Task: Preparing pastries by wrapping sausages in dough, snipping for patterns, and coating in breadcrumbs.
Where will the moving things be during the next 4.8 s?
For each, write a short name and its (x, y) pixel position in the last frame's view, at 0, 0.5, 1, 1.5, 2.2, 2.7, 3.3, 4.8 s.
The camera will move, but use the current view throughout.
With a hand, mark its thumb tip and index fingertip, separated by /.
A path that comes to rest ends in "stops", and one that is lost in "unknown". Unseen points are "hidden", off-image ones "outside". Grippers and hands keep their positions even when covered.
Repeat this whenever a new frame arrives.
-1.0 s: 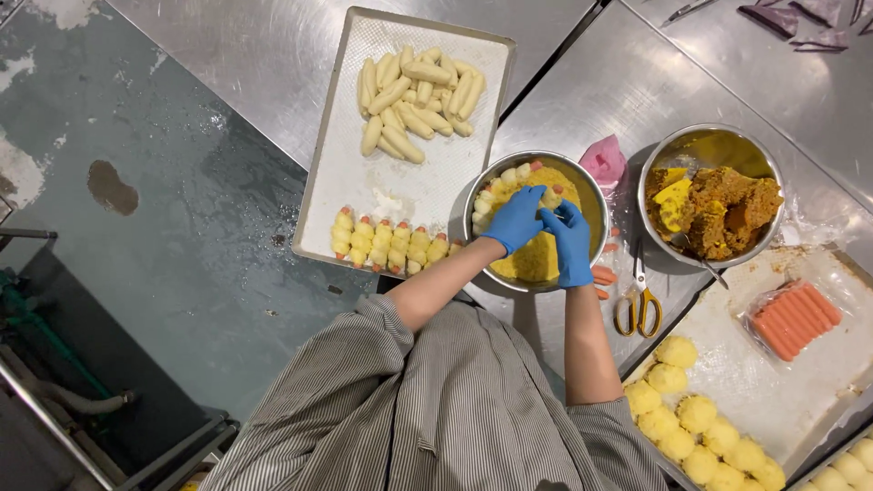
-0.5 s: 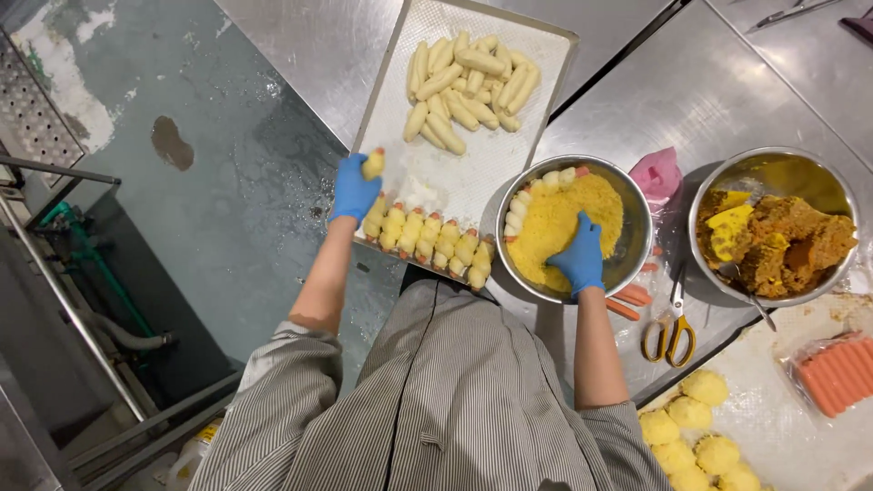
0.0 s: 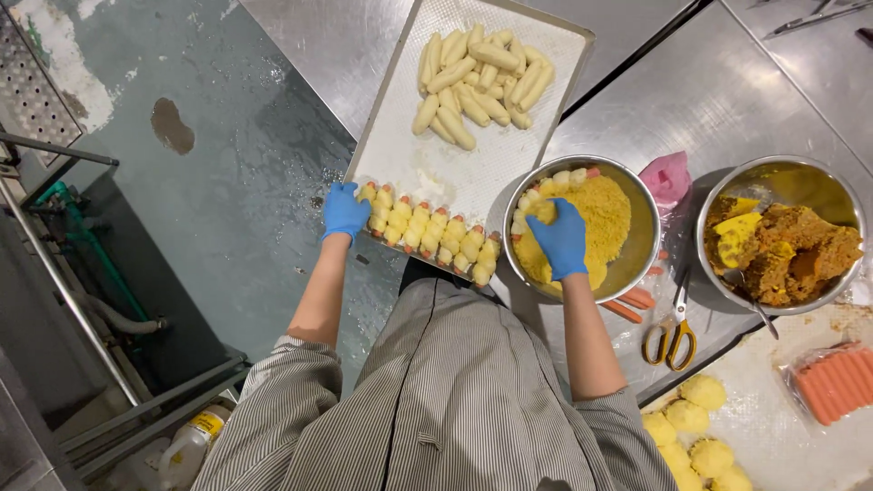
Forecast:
dough-wrapped sausage roll: (522, 214) (522, 211) (604, 218) (583, 233) (568, 237) (569, 233) (590, 212) (343, 204)
left hand: (366, 201)/(358, 187) (473, 227)/(474, 204) (393, 208)/(386, 199) (418, 239)/(417, 225) (486, 278)/(497, 253) (490, 270)/(498, 238) (586, 231)/(590, 193) (515, 290)/(536, 254)
right hand: (529, 219)/(544, 205) (510, 224)/(542, 216) (587, 235)/(622, 214) (576, 242)/(602, 219) (571, 232)/(599, 218) (561, 240)/(580, 228) (584, 223)/(601, 202) (557, 207)/(548, 174)

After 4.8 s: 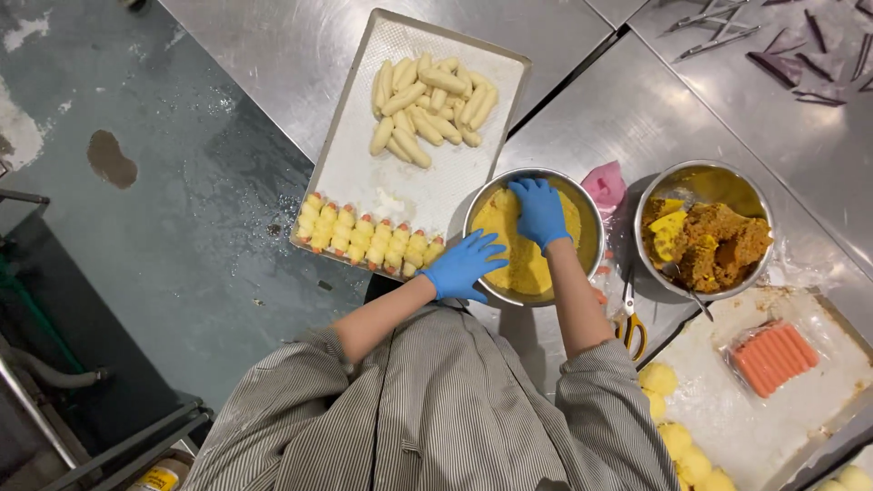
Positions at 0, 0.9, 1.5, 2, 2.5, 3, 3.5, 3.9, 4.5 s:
dough-wrapped sausage roll: hidden (545, 215) (552, 235) (546, 241) (527, 211) (508, 180) (466, 207) (470, 217) hidden
steel bowl of yellow breadcrumbs: (533, 236) (533, 236) (533, 236) (533, 236) (533, 236) (551, 242) (542, 230) (565, 184) (557, 190)
left hand: (486, 296)/(505, 260) (528, 224)/(523, 214) (542, 246)/(545, 217) (534, 250)/(537, 229) (524, 243)/(520, 221) (502, 192)/(497, 173) (467, 217)/(456, 206) (471, 226)/(457, 213) (488, 197)/(486, 184)
right hand: (522, 215)/(511, 184) (540, 235)/(537, 212) (545, 252)/(556, 224) (557, 245)/(566, 228) (566, 263)/(593, 243) (561, 268)/(597, 236) (512, 292)/(513, 287) (530, 240)/(530, 236) (553, 233)/(555, 215)

